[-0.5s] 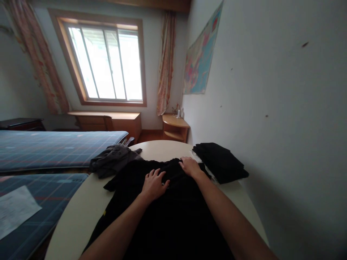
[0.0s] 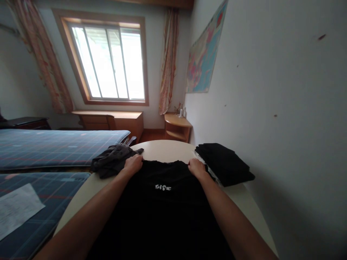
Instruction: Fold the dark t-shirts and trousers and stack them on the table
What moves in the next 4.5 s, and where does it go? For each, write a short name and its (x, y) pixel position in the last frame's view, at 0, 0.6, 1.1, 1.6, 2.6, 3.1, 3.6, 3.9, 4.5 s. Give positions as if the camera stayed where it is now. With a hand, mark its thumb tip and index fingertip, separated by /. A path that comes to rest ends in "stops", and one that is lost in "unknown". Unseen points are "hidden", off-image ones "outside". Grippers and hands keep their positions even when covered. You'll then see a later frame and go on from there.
left hand: (141, 162)/(142, 161) (151, 164)/(148, 156) (162, 174)/(159, 164) (173, 183)/(170, 171) (172, 177)/(171, 167) (174, 176)/(174, 167) (183, 162)/(186, 157) (185, 160)/(187, 160) (182, 155)/(183, 151)
right hand: (189, 165)/(189, 165) (179, 167)/(180, 161) (203, 168)/(201, 165) (205, 161)/(206, 161) (191, 162)/(188, 158) (203, 183)/(195, 178) (207, 185)/(196, 179) (202, 185)/(197, 183) (204, 185)/(200, 181)

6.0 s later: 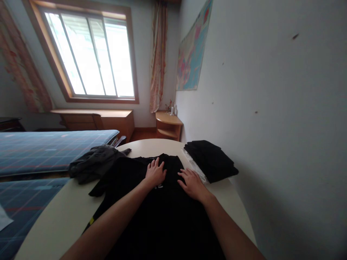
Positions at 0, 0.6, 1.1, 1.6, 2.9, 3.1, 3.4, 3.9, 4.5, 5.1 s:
black t-shirt with white and yellow print: (156, 209) (154, 207) (155, 205) (154, 206) (154, 217) (155, 218) (156, 218) (152, 219) (149, 220) (145, 222)
left hand: (165, 170)/(163, 161) (163, 174)/(163, 166) (160, 172)/(160, 165) (148, 167)/(143, 160) (173, 185)/(171, 172) (174, 190)/(173, 176) (173, 190)/(175, 180) (168, 178)/(170, 169) (169, 182)/(170, 174) (167, 181)/(165, 176)
right hand: (179, 180)/(178, 174) (175, 156)/(174, 154) (178, 154)/(178, 154) (165, 159)/(167, 156) (191, 180)/(193, 182) (189, 181)/(191, 180) (190, 180)/(189, 175) (181, 180)/(182, 174) (178, 213)/(179, 205) (165, 234)/(161, 211)

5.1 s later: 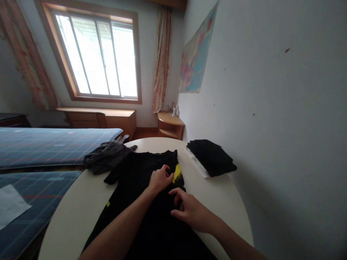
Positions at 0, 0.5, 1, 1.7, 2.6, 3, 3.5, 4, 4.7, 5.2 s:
black t-shirt with white and yellow print: (155, 207) (153, 206) (155, 202) (154, 202) (159, 198) (161, 189) (161, 187) (163, 198) (161, 208) (162, 205)
left hand: (172, 174)/(170, 170) (166, 174)/(167, 171) (165, 175)/(165, 172) (164, 173)/(164, 172) (155, 166)/(151, 160) (157, 159)/(153, 153) (158, 157)/(156, 153) (172, 188)/(171, 175) (169, 192)/(174, 180) (173, 201)/(179, 197)
right hand: (173, 215)/(169, 197) (170, 204)/(168, 203) (171, 158)/(170, 155) (171, 160)/(169, 153) (172, 164)/(176, 158) (172, 156)/(175, 151) (171, 154)/(172, 151) (187, 182)/(190, 187) (190, 242)/(178, 218) (186, 200)/(183, 198)

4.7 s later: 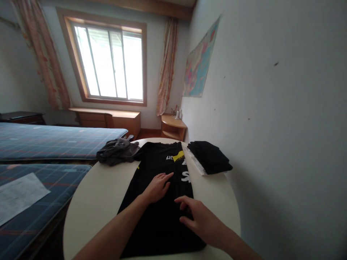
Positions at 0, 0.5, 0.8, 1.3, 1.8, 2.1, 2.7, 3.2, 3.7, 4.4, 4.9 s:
left hand: (169, 184)/(174, 174) (172, 191)/(177, 188) (189, 233)/(195, 213) (202, 246)/(201, 236) (208, 250)/(203, 247) outside/(214, 258) (175, 220)/(186, 224) (181, 229)/(184, 232) (175, 248)/(180, 246) (145, 178)/(147, 172) (139, 173)/(140, 170)
right hand: (184, 219)/(175, 202) (182, 188)/(181, 188) (189, 170)/(188, 170) (191, 173)/(190, 175) (191, 173)/(190, 175) (191, 173)/(190, 175) (185, 181)/(182, 178) (185, 181)/(183, 179) (178, 187)/(175, 176) (192, 181)/(194, 185) (191, 200)/(196, 204)

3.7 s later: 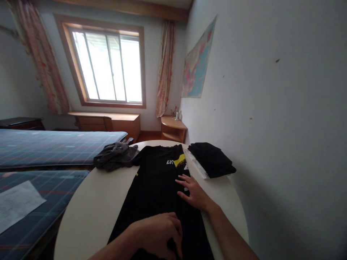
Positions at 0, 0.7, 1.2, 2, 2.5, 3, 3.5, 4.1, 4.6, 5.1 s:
black t-shirt with white and yellow print: (162, 198) (163, 199) (162, 200) (172, 206) (170, 202) (169, 197) stops
left hand: outside (144, 184)/(146, 177) (137, 179)/(139, 175) (140, 176)/(138, 166) (133, 167)/(137, 166) (135, 170)/(136, 170) (130, 166)/(130, 162) (143, 170)/(137, 158) (144, 176)/(148, 166) (144, 181)/(153, 177)
right hand: (179, 193)/(176, 182) (193, 187)/(196, 190) (194, 207)/(198, 212) (207, 201)/(216, 207) (161, 176)/(163, 169) (145, 163)/(143, 161) (139, 166)/(137, 159) (149, 157)/(146, 154) (161, 158)/(163, 159) (157, 154)/(159, 155)

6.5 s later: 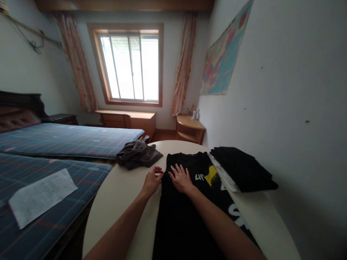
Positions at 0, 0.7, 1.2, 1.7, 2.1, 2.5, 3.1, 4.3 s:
black t-shirt with white and yellow print: (192, 208) (190, 211) (190, 209) (196, 208) (202, 211) (199, 210) (195, 203) (197, 205)
left hand: (163, 175)/(161, 170) (160, 178)/(162, 172) (169, 182)/(170, 175) (182, 191)/(182, 184) (192, 221)/(197, 198) (194, 216)/(192, 189) (176, 216)/(173, 210) (187, 250)/(199, 249)
right hand: (169, 173)/(171, 166) (182, 177)/(184, 169) (170, 165)/(174, 167) (180, 166)/(178, 161) (195, 179)/(192, 174) (189, 184)/(191, 174) (190, 179)/(190, 172) (196, 189)/(190, 179)

